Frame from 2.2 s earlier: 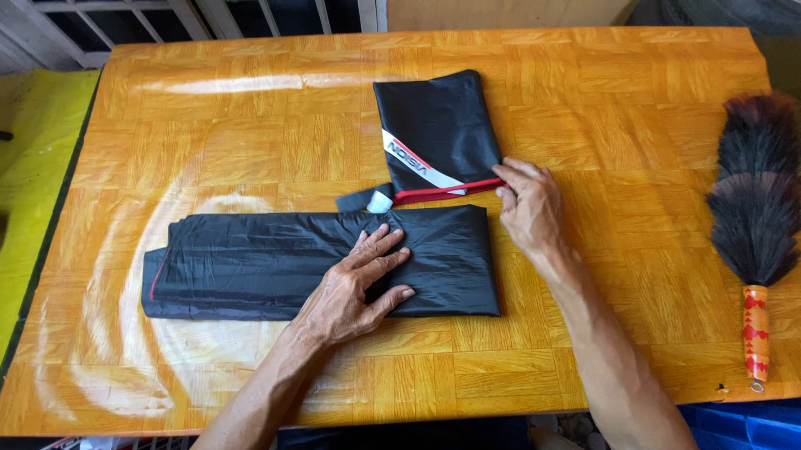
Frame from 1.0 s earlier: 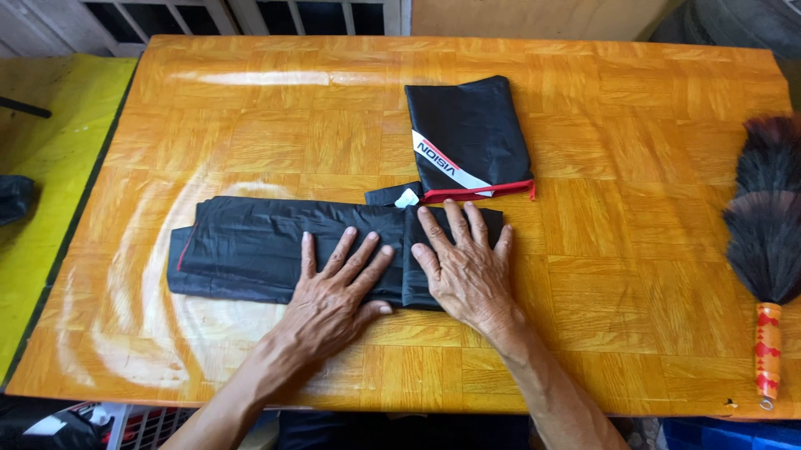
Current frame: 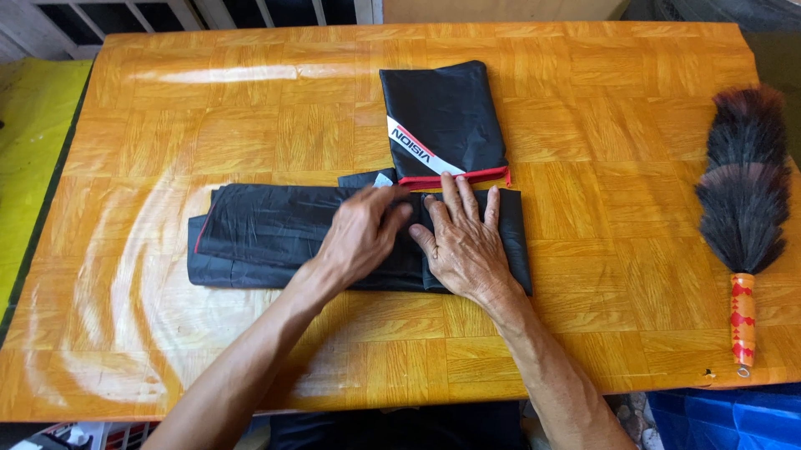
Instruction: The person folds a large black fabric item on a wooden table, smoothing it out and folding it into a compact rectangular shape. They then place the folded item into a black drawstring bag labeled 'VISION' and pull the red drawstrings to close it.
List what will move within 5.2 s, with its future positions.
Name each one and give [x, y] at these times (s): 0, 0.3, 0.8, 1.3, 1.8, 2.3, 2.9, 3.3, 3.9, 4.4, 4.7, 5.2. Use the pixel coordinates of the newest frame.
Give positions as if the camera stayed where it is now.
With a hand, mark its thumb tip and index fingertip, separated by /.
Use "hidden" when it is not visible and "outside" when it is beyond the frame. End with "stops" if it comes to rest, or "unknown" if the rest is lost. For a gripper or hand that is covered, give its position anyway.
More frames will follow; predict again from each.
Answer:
black folded fabric: [358, 239] [357, 240] [338, 237] [328, 237] [324, 234] [326, 235] [324, 234] [326, 237] [320, 239] [330, 237] [326, 236] [327, 243]
black VISION pouch with red trim: [443, 125] [444, 123] [439, 119] [435, 122] [434, 120] [434, 120] [434, 120] [411, 102] [412, 84] stops
left hand: [404, 208]/[411, 198] [402, 167]/[410, 159] [391, 162]/[395, 152] [381, 165]/[389, 160] [404, 208]/[407, 199] [401, 216]/[404, 197] [419, 268]/[412, 203] [418, 267]/[401, 199] [417, 270]/[397, 199] [421, 299]/[404, 209] [415, 298]/[403, 229] [398, 293]/[389, 244]
right hand: [410, 228]/[427, 201] [414, 226]/[423, 198] [394, 217]/[402, 190] [399, 212]/[395, 199] [425, 211]/[405, 193] [432, 209]/[444, 190] [420, 215]/[441, 182] [401, 178]/[425, 151] [404, 213]/[413, 177] [410, 207]/[420, 174] [406, 210]/[416, 174] [403, 216]/[407, 177]

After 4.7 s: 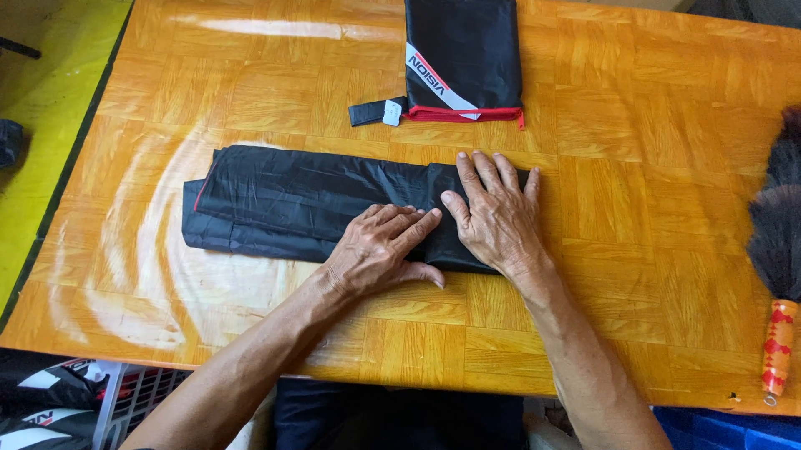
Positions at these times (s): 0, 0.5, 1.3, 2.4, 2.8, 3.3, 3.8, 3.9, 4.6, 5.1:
black folded fabric: [359, 209] [359, 217] [369, 195] [378, 193] [375, 189] [374, 193] [373, 201] [374, 194] [363, 193] [358, 195]
left hand: [444, 283]/[441, 211] [426, 276]/[423, 225] [421, 249]/[423, 250] [311, 192]/[292, 211] [310, 180]/[290, 190] [315, 186]/[235, 140] [387, 246]/[404, 205] [404, 250]/[415, 213] [407, 257]/[432, 248] [397, 255]/[401, 256]
right hand: [445, 192]/[458, 156] [441, 198]/[449, 157] [433, 182]/[432, 152] [430, 181]/[440, 141] [431, 179]/[444, 141] [429, 179]/[441, 139] [426, 180]/[441, 139] [433, 174]/[444, 134] [432, 171]/[440, 133] [418, 183]/[428, 149]

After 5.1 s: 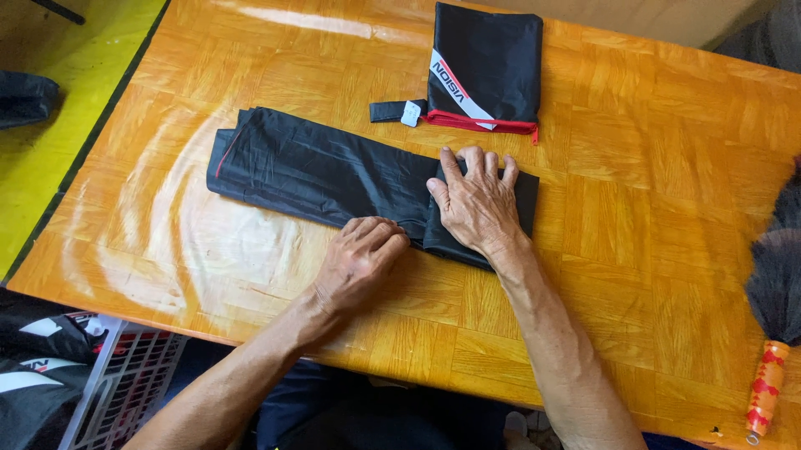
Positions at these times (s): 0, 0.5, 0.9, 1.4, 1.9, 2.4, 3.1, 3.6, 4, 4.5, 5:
left hand: [402, 248]/[405, 250] [402, 241]/[403, 249] [398, 256]/[432, 231] [421, 251]/[434, 230] [427, 259]/[437, 228] [432, 257]/[435, 228] [427, 256]/[432, 227] [415, 263]/[412, 240] [307, 203]/[257, 212] [324, 159]/[285, 158] [314, 176]/[282, 154]
right hand: [430, 182]/[444, 152] [414, 191]/[432, 157] [428, 182]/[438, 135] [437, 208]/[450, 171] [419, 195]/[422, 153] [425, 191]/[483, 157] [441, 204]/[462, 152] [411, 197]/[402, 160] [415, 197]/[411, 163] stops

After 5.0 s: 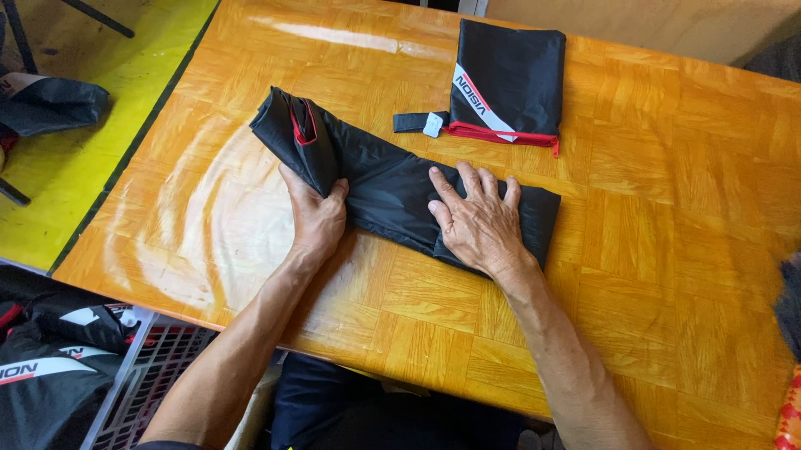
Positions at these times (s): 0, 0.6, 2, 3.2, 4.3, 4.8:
black folded fabric: [398, 190] [389, 188] [394, 196] [444, 211] [453, 210] [452, 206]
left hand: [338, 182]/[308, 161] [341, 186]/[310, 166] [357, 199]/[346, 163] [345, 213]/[389, 154] [381, 208]/[401, 175] [434, 226]/[445, 159]
right hand: [433, 204]/[433, 171] [401, 153]/[383, 125] [393, 176]/[351, 180] [430, 122]/[415, 99] [404, 163]/[425, 175] [446, 122]/[438, 112]

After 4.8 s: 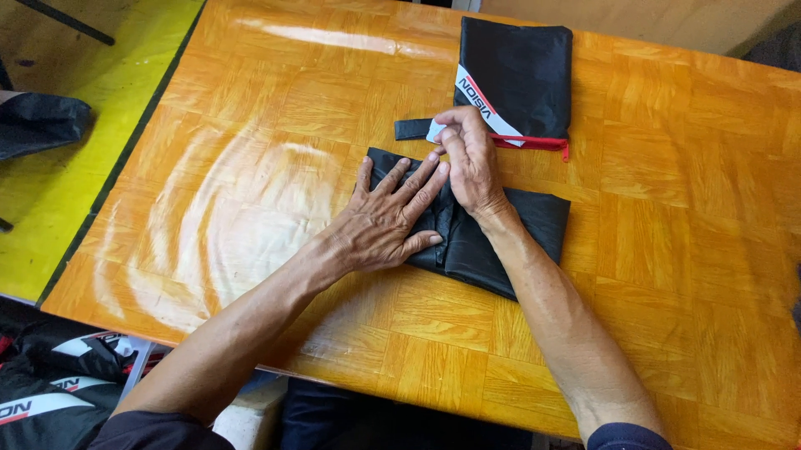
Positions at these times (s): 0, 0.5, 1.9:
black folded fabric: [461, 222] [453, 238] [497, 240]
left hand: [442, 243]/[451, 172] [455, 277]/[472, 220] [497, 281]/[520, 223]
right hand: [450, 131]/[442, 121] [508, 113]/[502, 111] [515, 248]/[553, 201]

